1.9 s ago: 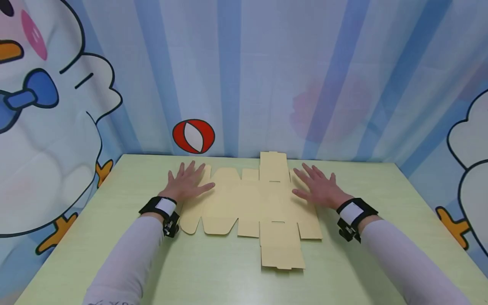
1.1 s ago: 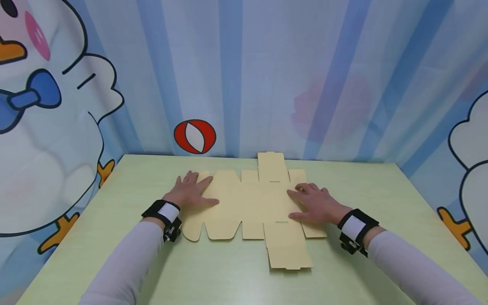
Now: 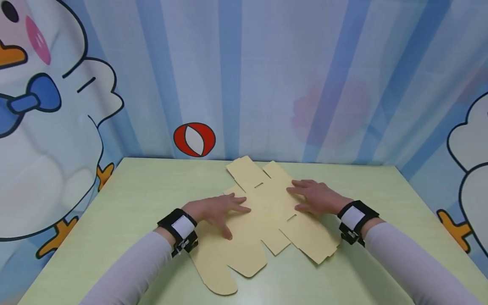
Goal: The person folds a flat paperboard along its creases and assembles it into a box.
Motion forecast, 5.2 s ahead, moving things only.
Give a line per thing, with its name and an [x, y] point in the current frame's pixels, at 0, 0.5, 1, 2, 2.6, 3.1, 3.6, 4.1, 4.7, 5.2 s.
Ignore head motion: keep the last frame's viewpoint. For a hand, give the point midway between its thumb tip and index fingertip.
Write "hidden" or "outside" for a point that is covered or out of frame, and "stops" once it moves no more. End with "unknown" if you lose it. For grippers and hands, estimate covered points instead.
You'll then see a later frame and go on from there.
tan paperboard box blank: [257, 219] [261, 217] [263, 211] [266, 208] [266, 206] [266, 207] [266, 207] [266, 205] [267, 204] [265, 198]
left hand: [241, 219] [250, 218] [258, 214] [258, 210] [235, 172] [235, 170] [235, 169] [232, 159] stops
right hand: [289, 195] [290, 201] [285, 199] [269, 208] unknown

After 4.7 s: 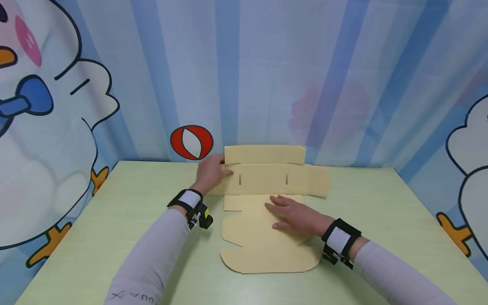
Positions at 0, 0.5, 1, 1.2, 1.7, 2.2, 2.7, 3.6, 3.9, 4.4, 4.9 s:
tan paperboard box blank: [265, 208] [264, 202] stops
right hand: [268, 210] [266, 204] [265, 201] [263, 204] [262, 203] [264, 201] [273, 151] [274, 167] stops

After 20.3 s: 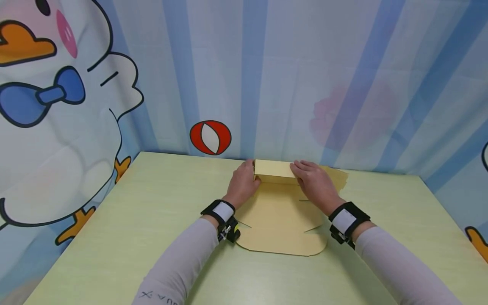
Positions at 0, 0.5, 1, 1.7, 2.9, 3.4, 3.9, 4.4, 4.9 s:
left hand: [255, 171] [255, 171] [255, 170] [274, 171] unknown

